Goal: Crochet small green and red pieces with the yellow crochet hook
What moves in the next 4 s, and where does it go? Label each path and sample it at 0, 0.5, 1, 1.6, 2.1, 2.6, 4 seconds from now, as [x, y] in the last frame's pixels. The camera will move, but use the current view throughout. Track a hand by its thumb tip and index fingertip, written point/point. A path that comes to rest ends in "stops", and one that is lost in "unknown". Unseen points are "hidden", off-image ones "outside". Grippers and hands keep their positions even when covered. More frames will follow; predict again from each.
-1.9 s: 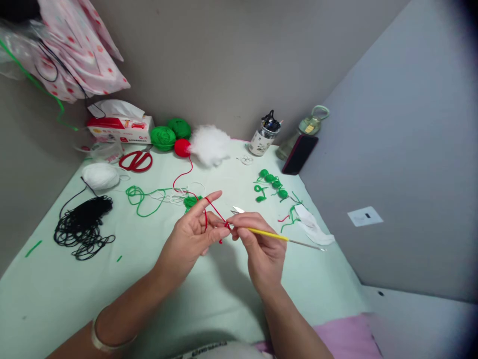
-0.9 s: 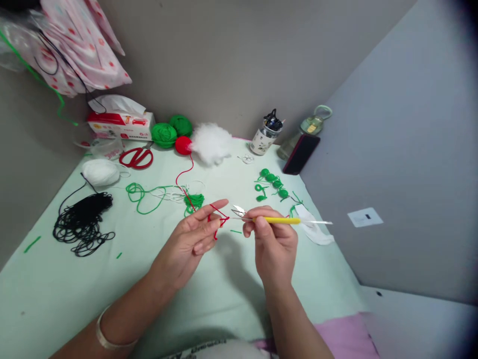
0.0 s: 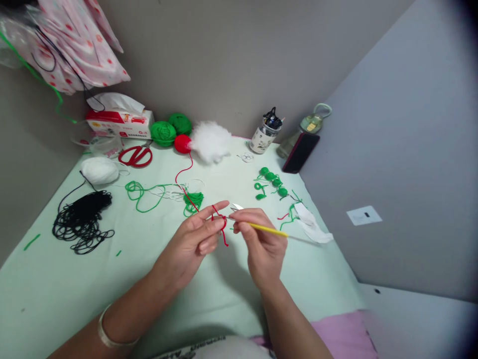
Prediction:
yellow crochet hook: [269, 230] [274, 235] [276, 227] [247, 268] [277, 226] [281, 227] [276, 219]
small red crochet piece: [223, 223] [227, 224] [233, 225] [227, 224] [232, 223] [226, 221] [234, 223]
left hand: [227, 218]/[229, 202] [230, 219]/[233, 205] [235, 224]/[238, 206] [229, 218]/[231, 201] [234, 222]/[236, 207] [227, 217]/[230, 206] [234, 221]/[238, 208]
right hand: [243, 220]/[235, 218] [247, 224]/[237, 220] [247, 221]/[239, 218] [237, 235]/[223, 226] [248, 220]/[238, 219] [255, 220]/[246, 217] [251, 217]/[241, 216]

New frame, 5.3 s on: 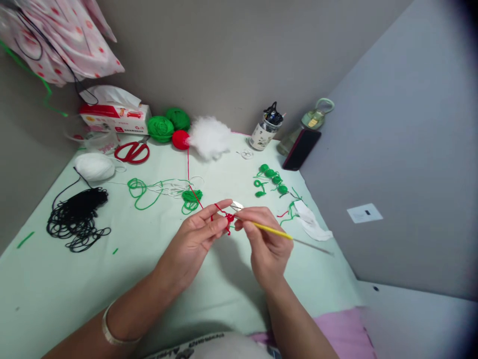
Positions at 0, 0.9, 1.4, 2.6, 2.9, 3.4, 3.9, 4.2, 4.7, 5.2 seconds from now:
yellow crochet hook: [273, 231] [249, 258] [253, 249] [285, 234] [256, 268] [283, 223] [284, 231] [259, 251] [278, 250] [274, 229]
small red crochet piece: [229, 219] [227, 220] [227, 228] [237, 225] [233, 224] [233, 226] [227, 222] [233, 231] [229, 227] [236, 227]
left hand: [229, 217]/[232, 202] [231, 216]/[235, 204] [229, 219]/[224, 196] [237, 227]/[240, 206] [234, 217]/[236, 201] [231, 219]/[232, 202] [230, 216]/[233, 203] [235, 221]/[228, 193] [229, 218]/[231, 200] [237, 225]/[240, 207]
right hand: [245, 223]/[235, 216] [235, 229]/[225, 220] [235, 226]/[224, 218] [254, 226]/[243, 223] [240, 233]/[229, 223] [262, 218]/[250, 219] [253, 222]/[242, 217] [241, 226]/[231, 221] [245, 233]/[233, 227] [250, 222]/[240, 221]

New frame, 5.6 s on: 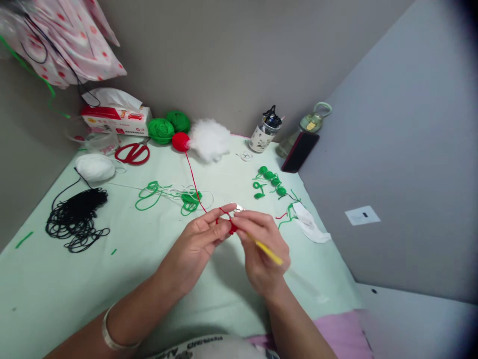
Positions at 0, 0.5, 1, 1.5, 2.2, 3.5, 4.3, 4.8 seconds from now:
yellow crochet hook: [269, 252] [268, 243] [260, 244] [266, 262] [256, 258] [268, 215] [260, 219] [254, 223]
right hand: [244, 230]/[234, 222] [240, 227]/[230, 220] [242, 225]/[232, 220] [241, 233]/[230, 226] [238, 230]/[227, 222] [253, 213]/[244, 213] [231, 221]/[234, 220] [226, 225]/[227, 221]

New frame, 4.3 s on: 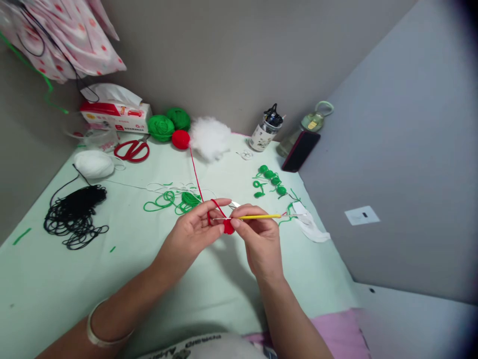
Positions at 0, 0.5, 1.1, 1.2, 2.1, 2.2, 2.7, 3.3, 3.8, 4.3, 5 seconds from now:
yellow crochet hook: [260, 217] [254, 222] [256, 221] [255, 220] [260, 219] [261, 219] [265, 222] [264, 224] [273, 244] [282, 248] [279, 236]
small red crochet piece: [229, 226] [225, 228] [226, 228] [226, 229] [233, 238] [234, 238] [232, 224] [229, 220] [229, 221] [224, 224] [221, 218]
left hand: [228, 223]/[230, 202] [226, 220]/[228, 204] [227, 222]/[227, 202] [227, 221]/[229, 204] [217, 234]/[232, 213] [216, 233]/[231, 214] [217, 212]/[219, 202] [227, 217]/[227, 200] [226, 217]/[226, 195] [221, 218]/[217, 191] [221, 213]/[224, 197]
right hand: [231, 220]/[234, 218] [226, 223]/[227, 219] [227, 222]/[230, 219] [228, 222]/[232, 219] [236, 233]/[243, 230] [238, 233]/[244, 230] [234, 220]/[242, 219] [236, 219]/[235, 215] [240, 224]/[232, 217] [247, 235]/[239, 227] [247, 227]/[237, 222]

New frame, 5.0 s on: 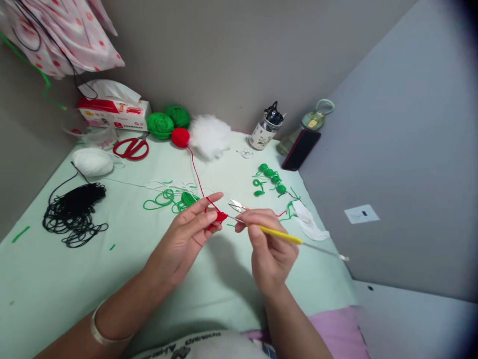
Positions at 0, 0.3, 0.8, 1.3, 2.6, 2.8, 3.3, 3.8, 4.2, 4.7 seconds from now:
yellow crochet hook: [280, 234] [271, 228] [278, 221] [282, 218] [269, 224] [262, 243] [272, 216] [275, 233] [255, 257] [275, 246]
small red crochet piece: [221, 216] [229, 223] [220, 218] [219, 218] [231, 223] [228, 225] [226, 222] [225, 222] [229, 230] [227, 228]
left hand: [221, 211]/[224, 195] [229, 219]/[232, 201] [222, 211]/[225, 198] [222, 211]/[227, 198] [231, 219]/[235, 205] [230, 216]/[232, 201] [228, 214]/[227, 195] [227, 216]/[233, 204] [234, 221]/[229, 194] [229, 217]/[231, 198]
right hand: [247, 225]/[237, 220] [242, 220]/[232, 217] [256, 216]/[246, 214] [257, 212]/[248, 212] [246, 217]/[236, 216] [236, 226]/[226, 218] [254, 212]/[245, 212] [249, 222]/[240, 217] [238, 226]/[229, 220] [245, 231]/[232, 224]

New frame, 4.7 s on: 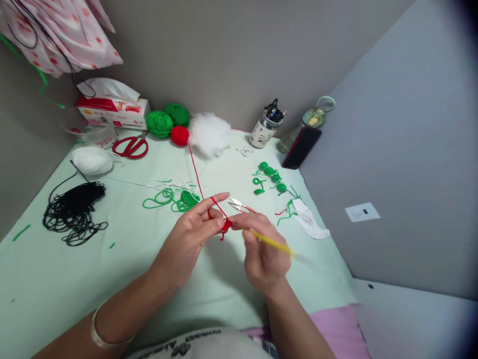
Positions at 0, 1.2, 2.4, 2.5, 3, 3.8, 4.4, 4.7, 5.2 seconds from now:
yellow crochet hook: [273, 243] [270, 228] [249, 259] [284, 232] [255, 250] [278, 212] [278, 225] [278, 236] [251, 256]
right hand: [243, 228]/[231, 222] [244, 218]/[235, 215] [238, 231]/[226, 223] [251, 224]/[240, 217] [239, 225]/[230, 217] [260, 211]/[248, 211] [250, 222]/[238, 218] [248, 225]/[236, 219] [239, 228]/[229, 219]

